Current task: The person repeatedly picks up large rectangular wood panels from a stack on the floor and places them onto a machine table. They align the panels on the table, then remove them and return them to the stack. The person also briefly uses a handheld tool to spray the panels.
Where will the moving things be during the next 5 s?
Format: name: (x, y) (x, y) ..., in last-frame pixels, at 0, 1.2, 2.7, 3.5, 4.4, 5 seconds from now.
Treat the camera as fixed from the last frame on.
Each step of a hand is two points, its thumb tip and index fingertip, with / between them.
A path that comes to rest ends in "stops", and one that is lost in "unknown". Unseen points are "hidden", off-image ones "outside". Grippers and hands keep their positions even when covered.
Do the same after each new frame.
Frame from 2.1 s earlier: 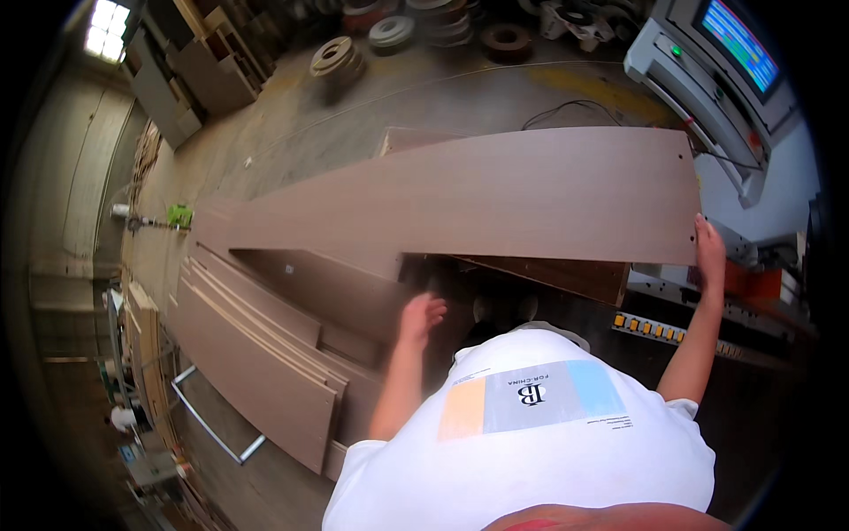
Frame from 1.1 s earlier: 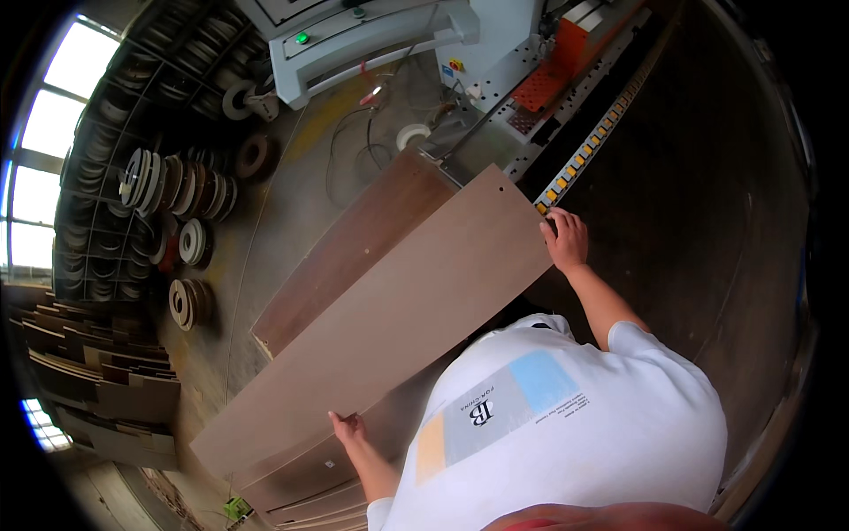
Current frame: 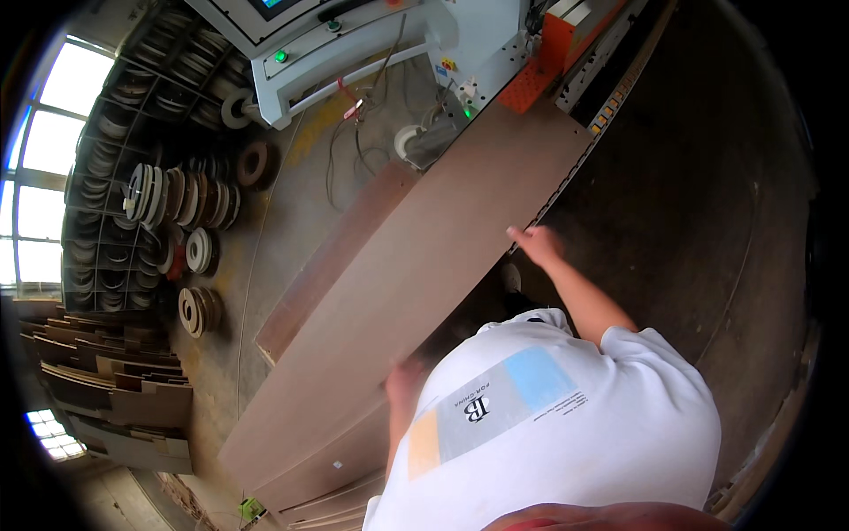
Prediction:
long plain brown wood panel: (395, 276) (426, 239) (417, 270) (418, 269) (454, 224) (461, 227)
left hand: (390, 360)/(405, 357) (379, 374)/(389, 369) (385, 370)/(397, 373) (391, 365)/(407, 366) (350, 321)/(321, 318) (372, 386)/(349, 383)
right hand: (513, 230)/(528, 245) (539, 195)/(547, 215) (490, 255)/(502, 268) (511, 222)/(525, 235) (514, 218)/(523, 233) (455, 297)/(471, 307)

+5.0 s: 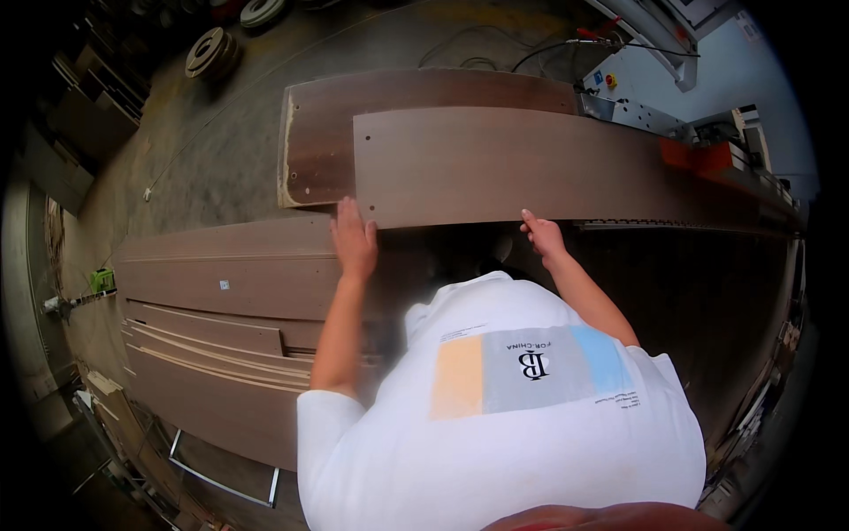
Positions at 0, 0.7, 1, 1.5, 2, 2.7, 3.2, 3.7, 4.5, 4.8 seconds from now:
long plain brown wood panel: (604, 170) (666, 190) (678, 184) (692, 189) (707, 196) (718, 205) (725, 209) (730, 211) hidden hidden
long grooved wood panel with sticker: (228, 279) (228, 279) (228, 279) (228, 279) (228, 279) (228, 279) (228, 279) (228, 279) (228, 279) (245, 280)
left hand: (373, 223)/(353, 201) (446, 225)/(446, 200) (480, 223)/(482, 198) (538, 221)/(540, 198) (575, 220)/(582, 202) (478, 265)/(469, 259) (478, 264)/(470, 259) (474, 292)/(468, 287) (437, 315)/(436, 314) (421, 312)/(425, 316)
right hand: (525, 212)/(526, 231) (550, 212)/(546, 228) (575, 210)/(569, 225) (616, 211)/(609, 226) (598, 210)/(591, 226) (645, 208)/(637, 222) (669, 210)/(660, 219) (575, 255)/(568, 264) (571, 256)/(578, 265) (576, 279)/(594, 280)

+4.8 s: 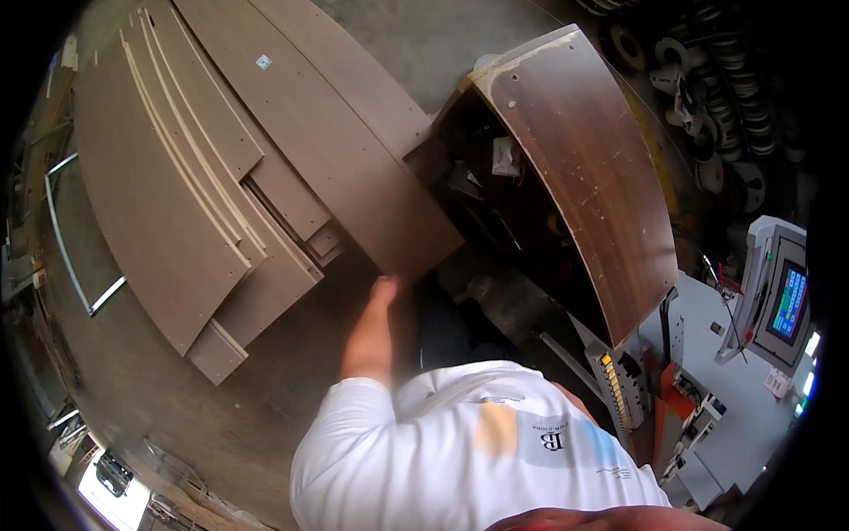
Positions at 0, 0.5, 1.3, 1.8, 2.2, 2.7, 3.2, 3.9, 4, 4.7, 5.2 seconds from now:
long grooved wood panel with sticker: (285, 77) (286, 80) (265, 55) (459, 37) (547, 99) (572, 122) (589, 170) (618, 231) (617, 232) (599, 212) (593, 223)
left hand: (396, 274)/(392, 279) (383, 263)/(395, 277) (387, 281)/(412, 269) (565, 268)/(560, 278) (512, 257)/(511, 263) (434, 97)/(447, 110) (419, 89)/(427, 102) (504, 169)/(500, 186) (505, 189)/(497, 205) (477, 106)/(473, 121) (472, 137)/(470, 146)
right hand: (546, 383)/(550, 393) (532, 362)/(545, 372) (471, 303)/(458, 296) (634, 250)/(619, 235) (701, 336)/(691, 327) (695, 343)/(691, 345) (659, 351)/(654, 354) (633, 384)/(633, 386) (636, 389)/(638, 390) (603, 352)/(584, 354) (602, 359)/(585, 365)

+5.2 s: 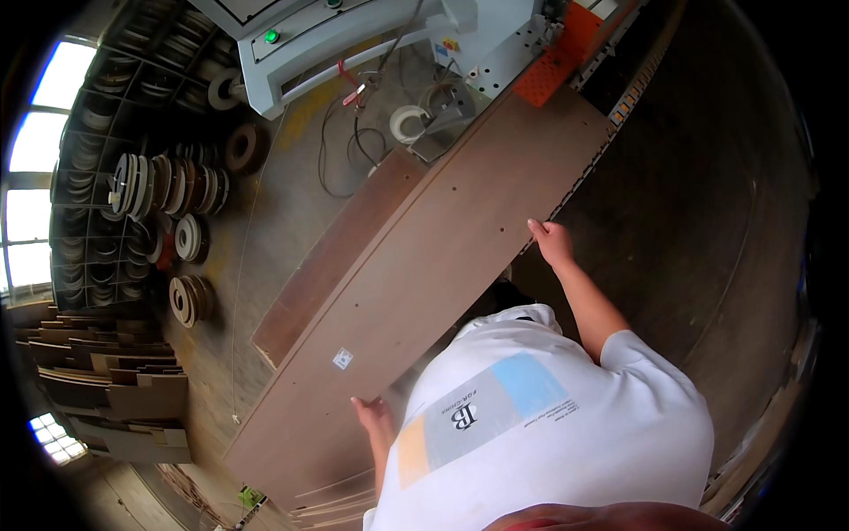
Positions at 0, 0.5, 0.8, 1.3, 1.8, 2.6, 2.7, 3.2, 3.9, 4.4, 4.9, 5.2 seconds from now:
long grooved wood panel with sticker: (382, 303) (401, 281) (416, 267) (428, 251) (428, 266) (412, 279) (417, 280) (437, 260) (502, 197) (520, 173) (543, 144) (561, 147)
left hand: (354, 398)/(361, 388) (369, 379)/(382, 371) (387, 358)/(401, 350) (451, 324)/(460, 326) (377, 384)/(390, 382) (415, 354)/(430, 349) (395, 371)/(412, 365) (397, 359)/(412, 358) (366, 392)/(379, 393) (392, 364)/(409, 367) (441, 347)/(449, 347) (437, 371)/(439, 370)
right hand: (530, 221)/(540, 240) (555, 190)/(564, 209) (573, 163)/(580, 182) (577, 156)/(582, 170) (491, 274)/(507, 283) (524, 214)/(533, 226) (511, 229)/(524, 242) (491, 253)/(502, 266) (491, 261)/(502, 273) (514, 235)/(523, 252) (513, 226)/(526, 243) (467, 282)/(481, 295)

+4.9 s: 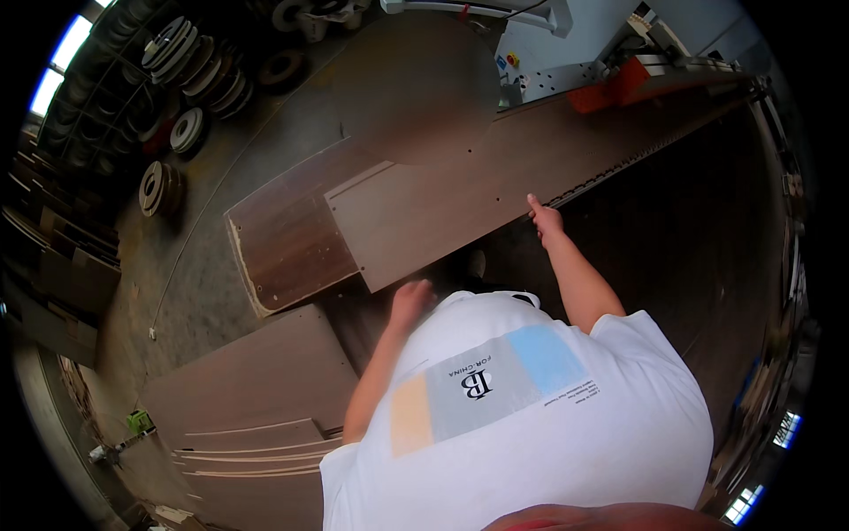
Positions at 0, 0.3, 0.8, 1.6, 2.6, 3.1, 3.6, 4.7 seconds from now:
long grooved wood panel with sticker: (577, 139) (594, 140) (603, 130) (624, 139) hidden hidden hidden hidden
wide brown wood panel: (259, 502) (259, 502) (259, 502) (259, 502) (259, 502) (259, 502) (328, 492) (312, 464)
left hand: (427, 283)/(431, 289) (401, 320)/(402, 322) (384, 337)/(385, 340) (458, 359)/(458, 358) (459, 443)/(461, 439) (419, 496)/(421, 488) (416, 488)/(416, 480) (421, 464)/(427, 447)
right hand: (529, 196)/(534, 217) (475, 226)/(481, 246) (521, 198)/(528, 215) (575, 160)/(575, 177) (503, 303)/(508, 298) (487, 385)/(496, 376) (491, 388)/(494, 379) (452, 385)/(454, 372)

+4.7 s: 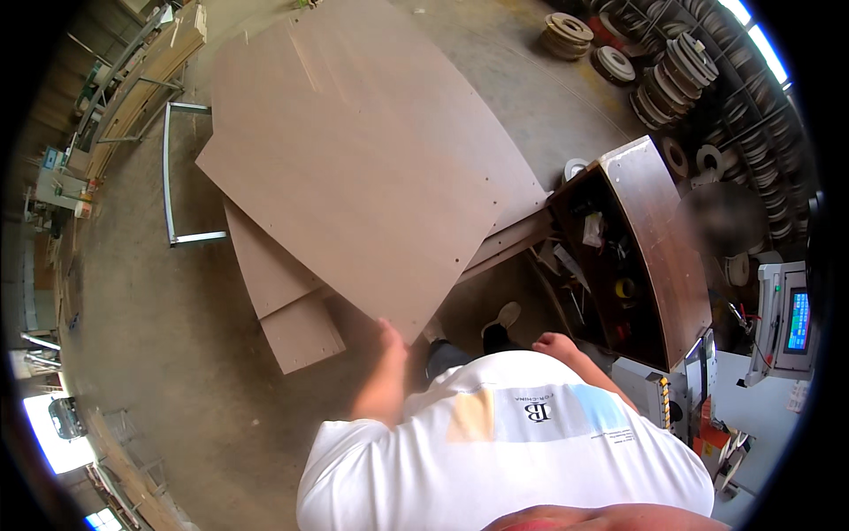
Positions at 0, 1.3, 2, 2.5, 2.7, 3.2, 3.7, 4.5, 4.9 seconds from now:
wide brown wood panel: (365, 179) (577, 195) (613, 254) (653, 339) (665, 367) (658, 357) (654, 355) (659, 380) (671, 405)
left hand: (380, 317)/(395, 321) (383, 245)/(399, 250) (423, 213)/(432, 224) (523, 247)/(528, 255) (551, 280)/(555, 290) (562, 314)/(557, 319) (542, 264)/(542, 273) (549, 312)/(545, 318) (575, 357)/(568, 367)
right hand: (536, 347)/(539, 346) (653, 285)/(642, 302) (629, 373)/(615, 384) (624, 448)/(616, 451) (624, 473)/(622, 481) (598, 416)/(587, 406) (602, 422)/(589, 419) (606, 446)/(594, 441) (613, 465)/(603, 461)

